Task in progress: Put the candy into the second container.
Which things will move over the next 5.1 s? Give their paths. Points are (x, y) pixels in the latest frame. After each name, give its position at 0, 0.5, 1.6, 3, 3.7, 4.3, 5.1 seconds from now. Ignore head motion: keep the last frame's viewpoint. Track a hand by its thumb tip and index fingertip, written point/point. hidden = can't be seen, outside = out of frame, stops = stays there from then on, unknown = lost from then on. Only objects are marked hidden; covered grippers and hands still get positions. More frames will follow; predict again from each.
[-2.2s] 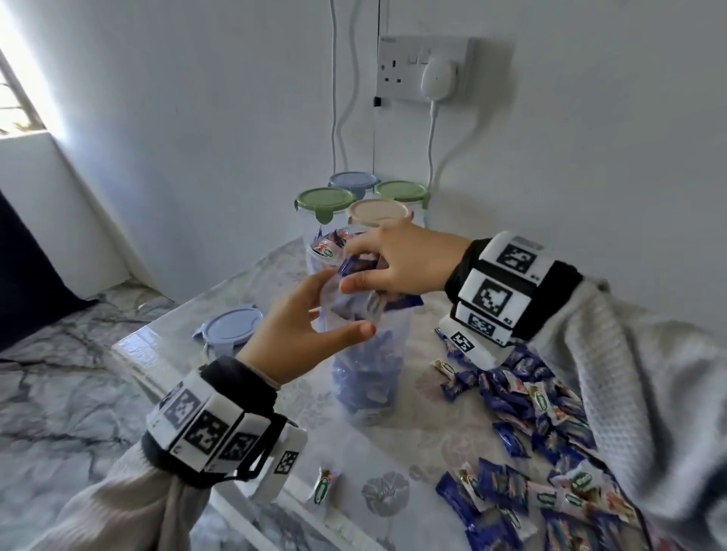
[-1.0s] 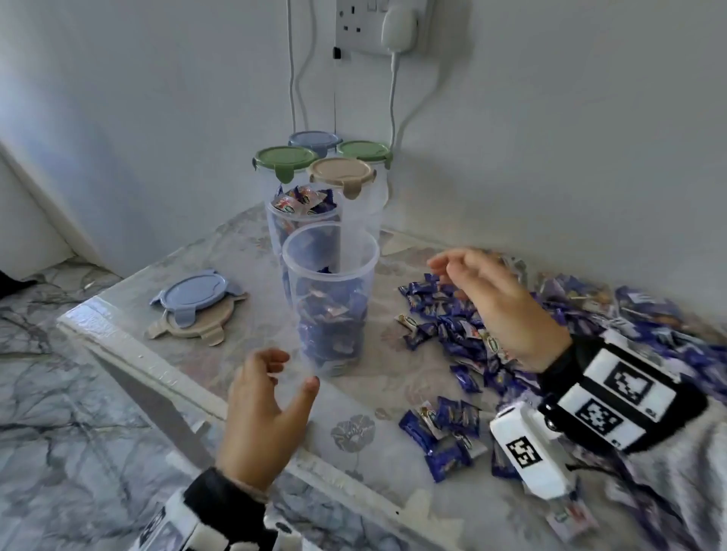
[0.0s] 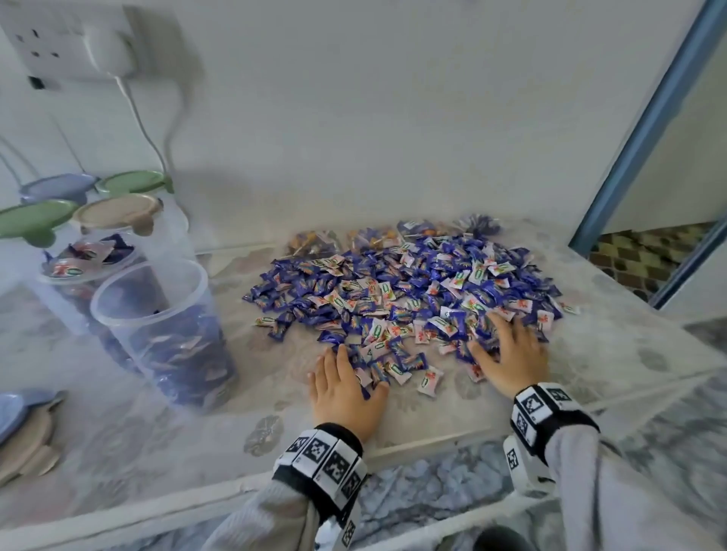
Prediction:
clear plastic container: (173, 337) (173, 337) (173, 337) (173, 337) (157, 339) (155, 337) (185, 330)
handful of wrapped candies: hidden hidden (408, 357) (161, 293) hidden hidden hidden
handful of wrapped candies: hidden hidden (497, 329) (339, 309) (147, 252) (130, 296) hidden
left hand: (381, 373)/(335, 337) (440, 375)/(390, 327) (404, 351)/(408, 354) (148, 277)/(152, 296) (119, 311)/(108, 263) (121, 311)/(110, 263) (364, 409)/(335, 321)
right hand: (471, 341)/(486, 314) (451, 372)/(447, 318) (488, 331)/(495, 342) (309, 307)/(335, 338) (93, 274)/(111, 256) (69, 233)/(87, 277) (410, 336)/(408, 297)

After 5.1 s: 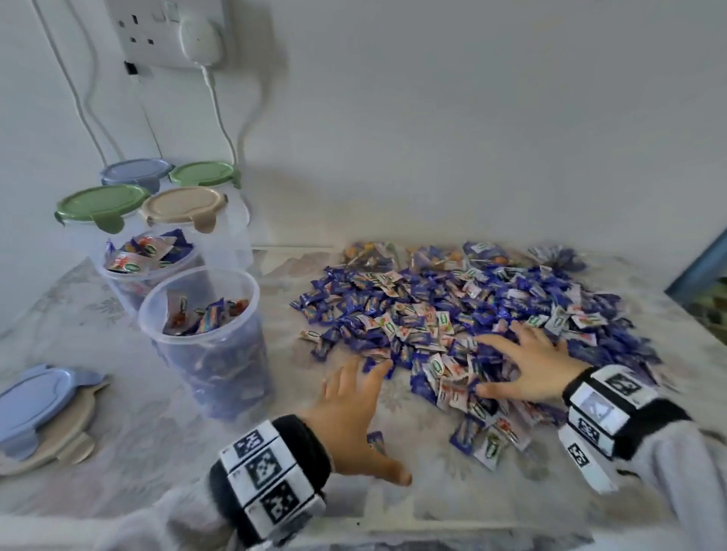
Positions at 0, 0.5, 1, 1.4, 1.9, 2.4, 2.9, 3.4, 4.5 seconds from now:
handful of wrapped candies: hidden hidden hidden (431, 355) (318, 239) (191, 301) hidden hidden hidden
handful of wrapped candies: hidden hidden hidden (489, 350) (447, 297) (304, 248) (183, 250) (198, 311) hidden
left hand: (409, 474)/(387, 356) (464, 426)/(443, 342) (464, 413)/(444, 362) (434, 356)/(425, 346) (338, 246)/(321, 234) (211, 297)/(221, 268) (186, 344)/(167, 267) (188, 345)/(165, 270) (457, 392)/(439, 337)
right hand: (472, 390)/(471, 337) (501, 459)/(472, 368) (493, 414)/(476, 366) (495, 359)/(487, 350) (441, 301)/(434, 298) (297, 256)/(292, 249) (143, 263)/(161, 270) (188, 228)/(173, 263) (496, 389)/(482, 341)

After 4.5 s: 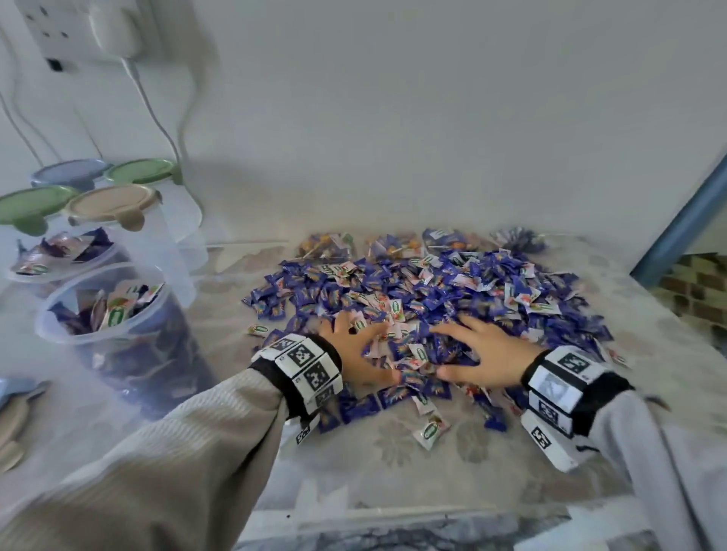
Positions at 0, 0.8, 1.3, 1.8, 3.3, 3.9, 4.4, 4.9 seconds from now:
clear plastic container: (131, 343) (131, 343) (131, 343) (131, 343) (151, 353) (154, 357) (154, 356) (150, 351)
handful of wrapped candies: hidden (379, 344) (258, 230) (108, 268) hidden hidden hidden hidden
handful of wrapped candies: hidden (445, 337) (389, 279) (286, 259) (53, 229) (90, 310) (78, 294) (67, 296)
left hand: (398, 379)/(386, 325) (367, 344)/(369, 351) (245, 224)/(243, 227) (90, 264)/(91, 266) (41, 335)/(52, 265) (41, 338)/(58, 273) (27, 343)/(55, 274) (73, 355)/(62, 272)
right hand: (435, 374)/(427, 326) (435, 345)/(430, 325) (369, 288)/(371, 275) (275, 272)/(277, 264) (51, 244)/(48, 237) (87, 324)/(62, 320) (124, 291)/(99, 284) (105, 299)/(111, 256)

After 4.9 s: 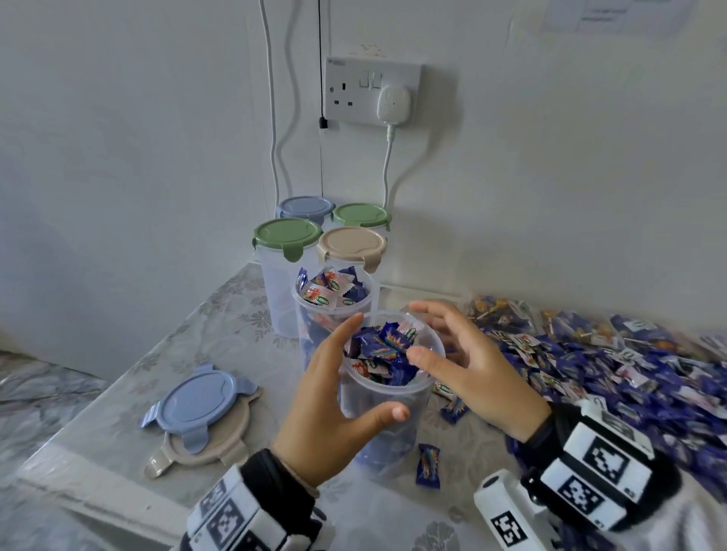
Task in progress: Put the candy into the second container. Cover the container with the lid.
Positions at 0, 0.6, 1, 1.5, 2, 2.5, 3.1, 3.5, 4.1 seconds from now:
clear plastic container: (385, 398) (234, 347) (219, 299) (234, 313) (233, 314) (213, 310) (218, 313) (217, 313) (229, 312)
clear plastic container: (329, 311) (335, 329) (319, 326) (298, 322) (289, 322) (283, 320) (283, 307) stops
clear plastic container: (361, 269) (361, 269) (361, 269) (361, 269) (361, 269) (361, 269) (361, 269) (357, 268) (408, 277)
beige clip lid: (352, 243) (352, 243) (352, 243) (352, 243) (352, 243) (352, 243) (352, 243) (351, 242) (425, 221)
left hand: (408, 411)/(367, 316) (236, 354)/(208, 283) (261, 294)/(215, 257) (259, 304)/(233, 254) (254, 305)/(227, 253) (227, 307)/(228, 252) (247, 295)/(233, 244) (248, 295)/(236, 252) (268, 293)/(226, 240)
right hand: (410, 353)/(404, 308) (361, 304)/(359, 268) (345, 304)/(347, 277) (330, 312)/(348, 275) (335, 312)/(349, 276) (337, 311)/(348, 277) (371, 264)/(384, 244) (345, 256)/(349, 230) (414, 231)/(430, 212)

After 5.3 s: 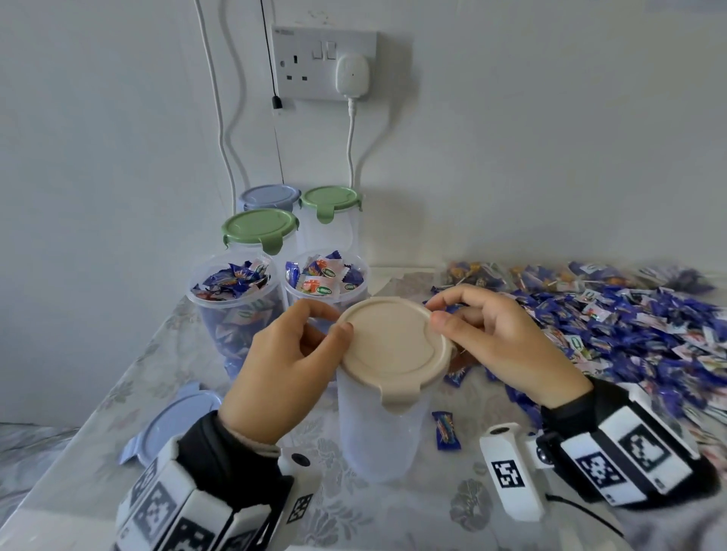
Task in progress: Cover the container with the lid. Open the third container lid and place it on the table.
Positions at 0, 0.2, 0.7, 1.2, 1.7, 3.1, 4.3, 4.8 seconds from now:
clear plastic container: (384, 420) (380, 421) (381, 440) (370, 446) (370, 455) (378, 411) (402, 378) (402, 378)
beige clip lid: (393, 343) (390, 343) (388, 360) (380, 362) (381, 350) (231, 438) stops
left hand: (352, 317)/(345, 320) (345, 321)/(337, 323) (363, 362)/(363, 301) (383, 376)/(360, 318) (356, 335)/(371, 309) (353, 407)/(340, 334) (582, 394)/(596, 383) (587, 349)/(545, 307)
right hand: (434, 319)/(422, 310) (428, 317)/(418, 312) (424, 294)/(419, 295) (418, 345)/(414, 330) (433, 313)/(430, 303) (448, 407)/(422, 340) (570, 363)/(560, 328) (669, 331)/(676, 301)

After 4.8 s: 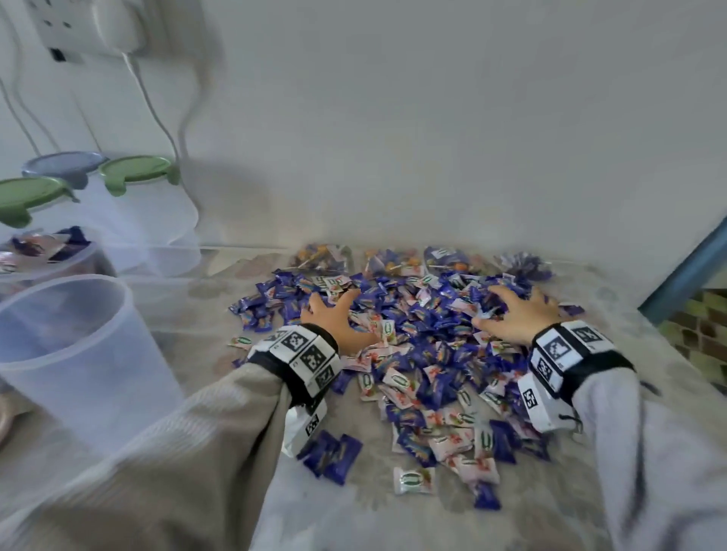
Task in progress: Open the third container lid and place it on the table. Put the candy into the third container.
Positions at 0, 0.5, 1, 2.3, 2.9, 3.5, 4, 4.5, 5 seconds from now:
handful of wrapped candies: hidden (386, 332) (360, 305) (52, 264) hidden hidden hidden hidden hidden
handful of wrapped candies: hidden (489, 307) (483, 285) (293, 267) (49, 187) (44, 244) hidden hidden hidden
left hand: (378, 335)/(357, 292) (392, 347)/(374, 324) (359, 311)/(355, 315) (71, 261)/(69, 248) (86, 335)/outside (83, 341)/outside (97, 330)/outside (276, 324)/(280, 303) (400, 380)/(378, 327)
right hand: (467, 317)/(490, 287) (475, 323)/(483, 292) (470, 286)/(466, 282) (271, 282)/(274, 280) outside outside (39, 253)/(27, 292) (329, 300)/(326, 289) (425, 353)/(418, 311)

